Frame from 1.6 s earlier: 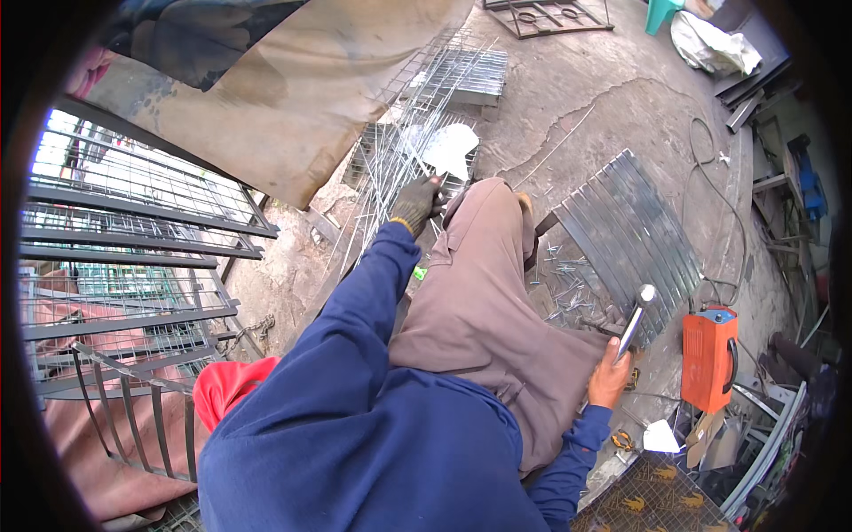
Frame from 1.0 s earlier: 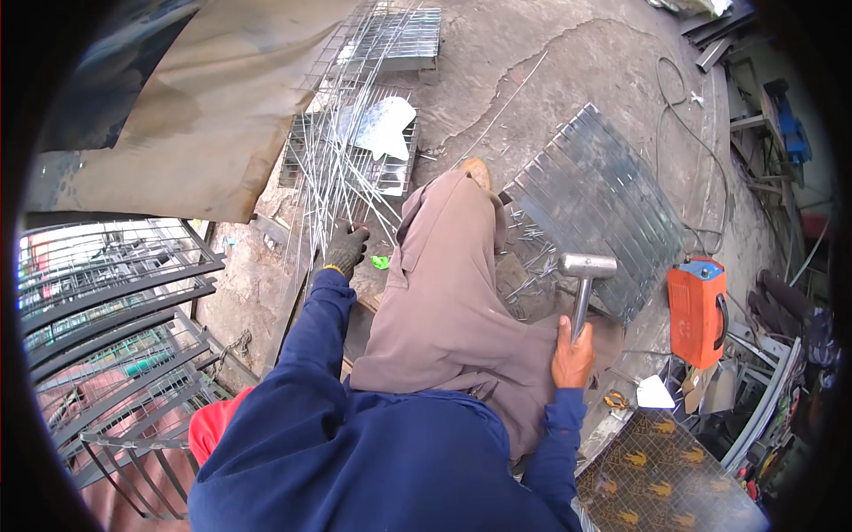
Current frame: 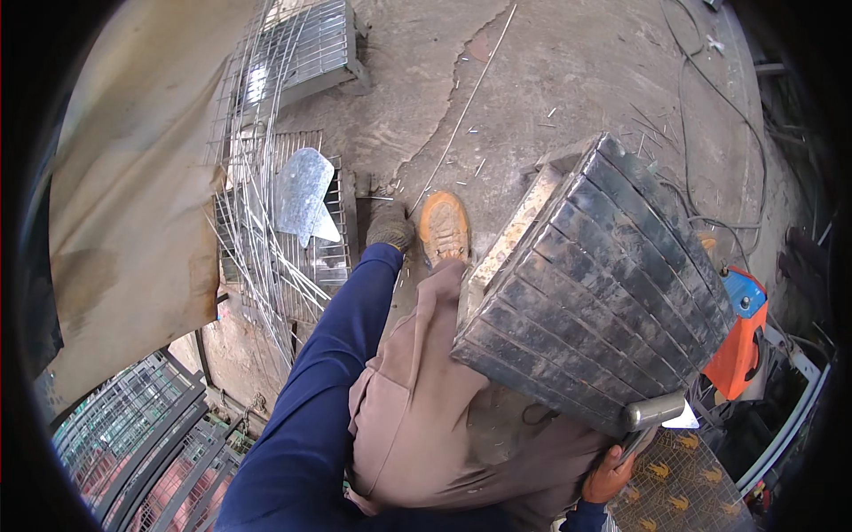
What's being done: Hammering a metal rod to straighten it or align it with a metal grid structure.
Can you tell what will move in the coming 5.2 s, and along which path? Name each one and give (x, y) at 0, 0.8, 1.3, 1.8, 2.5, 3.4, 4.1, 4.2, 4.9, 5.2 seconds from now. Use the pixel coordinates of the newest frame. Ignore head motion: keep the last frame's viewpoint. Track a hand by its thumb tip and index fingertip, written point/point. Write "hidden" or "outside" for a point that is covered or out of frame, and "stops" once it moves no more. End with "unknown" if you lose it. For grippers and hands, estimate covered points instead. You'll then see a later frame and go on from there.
steel hammer: (643, 434) (625, 402) (596, 392) (592, 389) stops
long thin metal rod: (463, 113) outside (615, 345) (615, 288) (634, 311) (631, 358) (626, 357) (626, 358) (640, 341) (635, 329)
left hand: (409, 220)/(402, 214) (363, 154)/(383, 150) (422, 286)/(418, 264) (386, 230)/(407, 205) (437, 220)/(446, 201) (460, 273)/(419, 263) (453, 269)/(453, 270) (454, 270)/(451, 271) (460, 277)/(463, 266) (453, 259)/(455, 250)
right hand: (619, 445)/(618, 446) (607, 427)/(602, 428) (579, 420)/(580, 407) (574, 418)/(579, 403) (573, 420)/(577, 410) (568, 412)/(574, 403) (573, 420)/(576, 412) stops

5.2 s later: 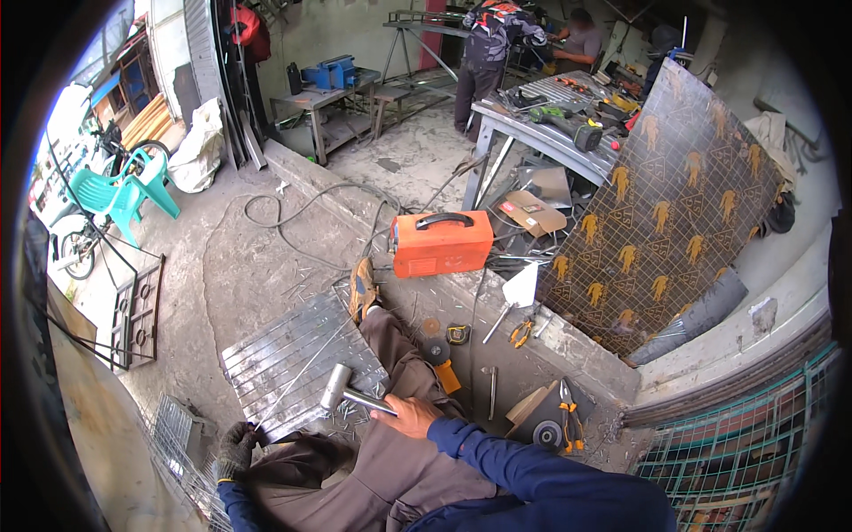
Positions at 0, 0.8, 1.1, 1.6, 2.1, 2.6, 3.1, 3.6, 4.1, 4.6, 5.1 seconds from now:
steel hammer: (361, 398) (363, 398) (365, 399) (362, 400) (364, 400) (363, 400) (366, 399) (427, 399) (426, 381) (391, 366) (384, 379)
long thin metal rod: (306, 366) (284, 347) (298, 353) (311, 381) (332, 395) (317, 381) (309, 393) (313, 398) (313, 410) stops
left hand: (254, 430)/(256, 429) (255, 421)/(261, 423) (263, 422)/(269, 426) (259, 421)/(263, 432) (278, 426)/(270, 430) (272, 422)/(268, 427) (271, 425)/(270, 436) (272, 430)/(268, 437) (279, 435)/(269, 443) (279, 434)/(269, 440) (278, 433)/(266, 437)
right hand: (376, 413)/(394, 408) (377, 415)/(395, 409) (379, 415)/(396, 410) (378, 416)/(396, 409) (379, 415)/(396, 409) (379, 415)/(394, 408) (381, 419)/(400, 410) (431, 421)/(456, 425) (433, 395)/(441, 414) (402, 384)/(409, 404) (394, 392)/(413, 413)

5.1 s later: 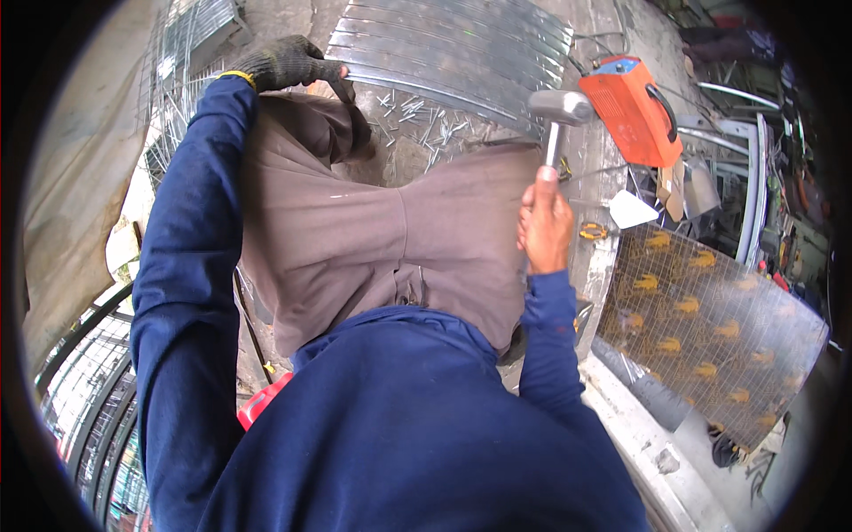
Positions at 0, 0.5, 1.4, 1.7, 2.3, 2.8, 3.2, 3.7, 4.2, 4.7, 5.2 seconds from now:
steel hammer: (554, 146) (538, 147) (561, 131) (523, 128) (566, 128) (528, 118) (523, 113) (532, 130) (576, 202) (594, 182) (583, 170)
long thin metal rod: (410, 86) (407, 85) (408, 85) (406, 86) (409, 87) (411, 86) (409, 84) (408, 82) (427, 87) (447, 106) (433, 105)
left hand: (348, 74)/(316, 71) (347, 76)/(314, 70) (349, 76)/(317, 67) (351, 77)/(316, 70) (351, 76)/(317, 69) (355, 74)/(318, 73) (354, 72)/(311, 80) (346, 73)/(306, 81) (417, 91)/(368, 93) (433, 119)/(398, 104) (442, 110)/(404, 106)
right hand: (554, 169)/(528, 200) (540, 172)/(513, 205) (563, 156)/(531, 196) (527, 157)/(504, 194) (549, 155)/(520, 187) (526, 152)/(504, 190) (515, 149)/(495, 184) (533, 162)/(511, 200) (572, 222)/(545, 249) (588, 209)/(558, 233) (573, 194)/(546, 224)

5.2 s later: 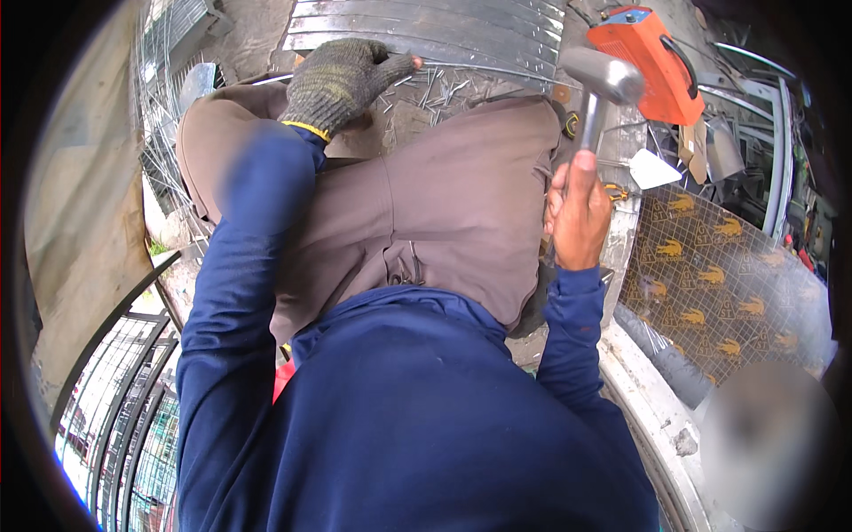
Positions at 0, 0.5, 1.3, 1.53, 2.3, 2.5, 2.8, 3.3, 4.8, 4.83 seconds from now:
steel hammer: (591, 124) (582, 123) (571, 127) (612, 120) (549, 112) (546, 111) (559, 112) (546, 105) (591, 123) (595, 124)
long thin metal rod: (415, 64) (423, 63) (417, 63) (421, 63) (411, 66) (403, 65) (399, 62) (406, 65) (368, 61) (368, 61)
left hand: (423, 68)/(386, 69) (430, 63)/(384, 77) (435, 65)/(397, 69) (436, 64)/(397, 75) (415, 70)/(384, 72) (357, 61)/(343, 57) (372, 63)/(357, 61) (386, 64)/(372, 63) (376, 64)/(362, 64) (377, 64)/(362, 64)
right hand: (581, 151)/(553, 186) (570, 143)/(547, 178) (571, 153)/(540, 184) (608, 147)/(563, 170) (547, 136)/(532, 176) (544, 135)/(529, 175) (556, 136)/(536, 172) (553, 134)/(532, 164) (586, 152)/(559, 182) (590, 152)/(563, 181)

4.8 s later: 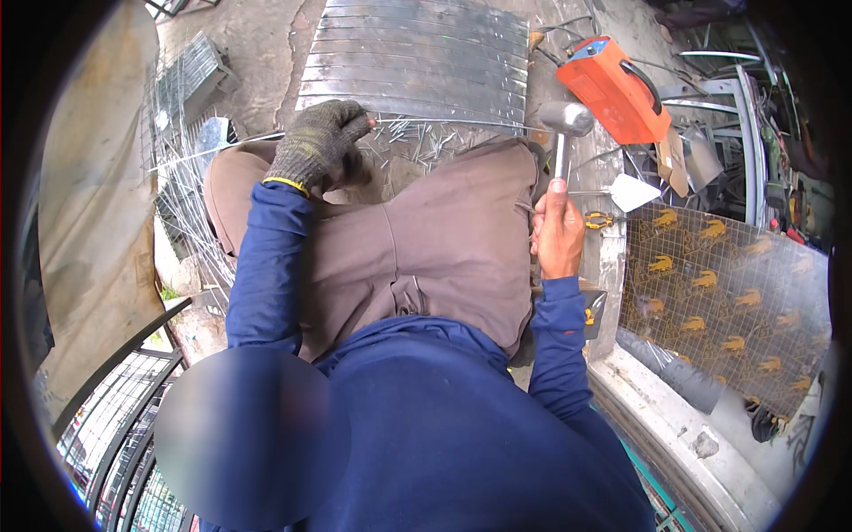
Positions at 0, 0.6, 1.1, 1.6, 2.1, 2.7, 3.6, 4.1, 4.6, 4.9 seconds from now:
steel hammer: (562, 156) (557, 137) (568, 144) (529, 151) (526, 144) (534, 144) (514, 150) (518, 156) (506, 148) (498, 148)
long thin metal rod: (366, 121) (365, 120) (366, 124) (367, 121) (371, 124) (381, 124) (391, 126) (343, 117) (327, 8) (369, 95)
left hand: (374, 124)/(360, 124) (369, 127)/(356, 127) (363, 127)/(352, 127) (363, 127)/(350, 128) (373, 131)/(359, 131) (378, 133)/(364, 131) (408, 129)/(392, 127) (345, 126)/(342, 120) (289, 39)/(291, 32) (396, 70)/(396, 63)
right hand: (560, 181)/(541, 212) (556, 164)/(538, 196) (564, 171)/(543, 205) (528, 173)/(518, 210) (525, 169)/(521, 204) (532, 166)/(519, 202) (511, 175)/(507, 210) (514, 180)/(507, 215) (501, 174)/(493, 203) (494, 174)/(486, 199)

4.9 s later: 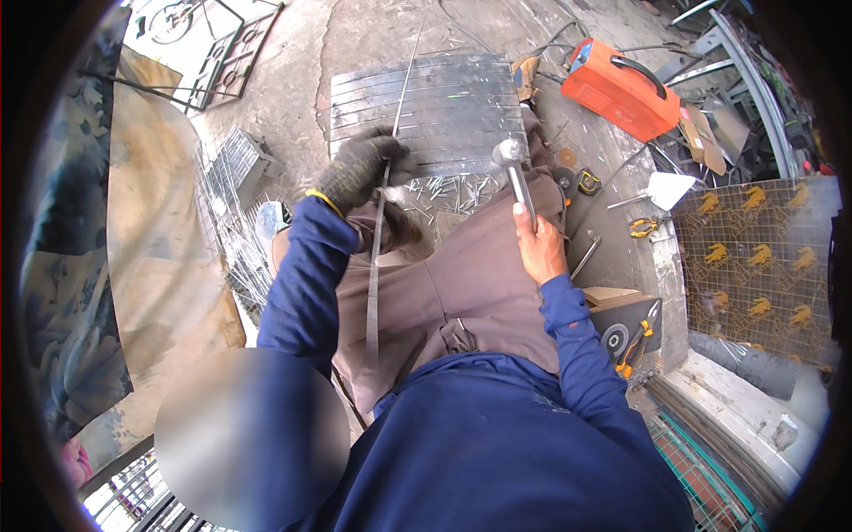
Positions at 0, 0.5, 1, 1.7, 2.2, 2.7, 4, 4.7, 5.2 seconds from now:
long thin metal rod: (387, 166) (429, 181) (443, 154) (456, 127) (448, 131) (427, 176) (136, 91) (172, 73) (408, 169)
left hand: (402, 141)/(403, 132) (452, 262)/(437, 259) (428, 135)/(452, 147) (435, 101)/(459, 127) (424, 103)/(453, 141) (429, 161)/(434, 150) unknown

